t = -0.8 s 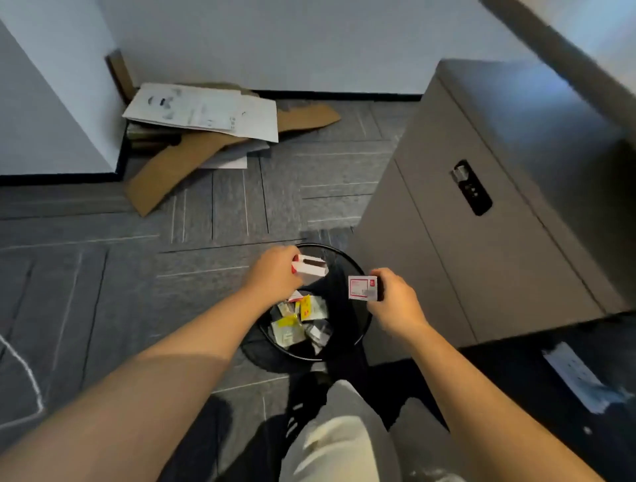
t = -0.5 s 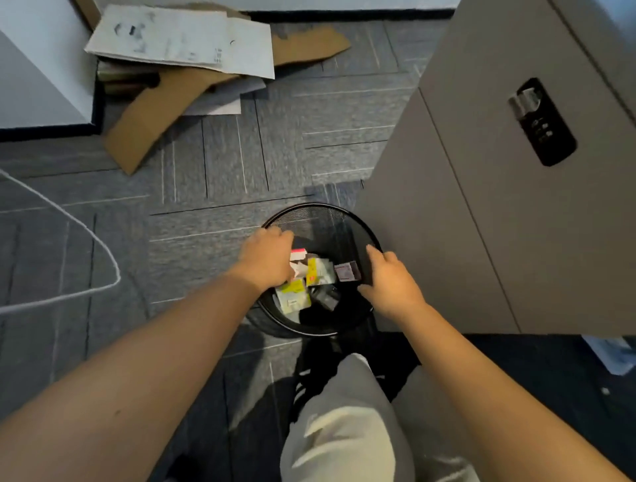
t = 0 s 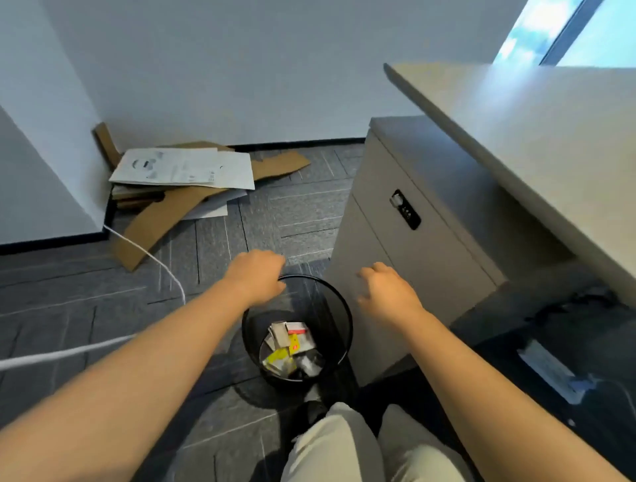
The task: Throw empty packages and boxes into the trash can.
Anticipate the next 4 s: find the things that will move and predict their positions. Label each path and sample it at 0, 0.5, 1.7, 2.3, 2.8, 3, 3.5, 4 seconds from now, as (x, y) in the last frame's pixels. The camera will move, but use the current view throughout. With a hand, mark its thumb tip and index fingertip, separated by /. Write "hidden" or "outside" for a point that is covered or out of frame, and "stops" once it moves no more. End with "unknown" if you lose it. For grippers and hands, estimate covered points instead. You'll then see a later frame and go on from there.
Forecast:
open red and white cardboard box: hidden hidden outside outside outside outside outside (396, 281)
open red and white cardboard box: hidden hidden outside outside outside outside outside (291, 259)
left hand: (284, 278)/(279, 262) (502, 176)/(484, 137) outside outside outside outside (577, 211)/(547, 160) (291, 277)/(270, 245)
right hand: (357, 291)/(359, 272) outside outside outside outside outside outside (378, 291)/(391, 253)

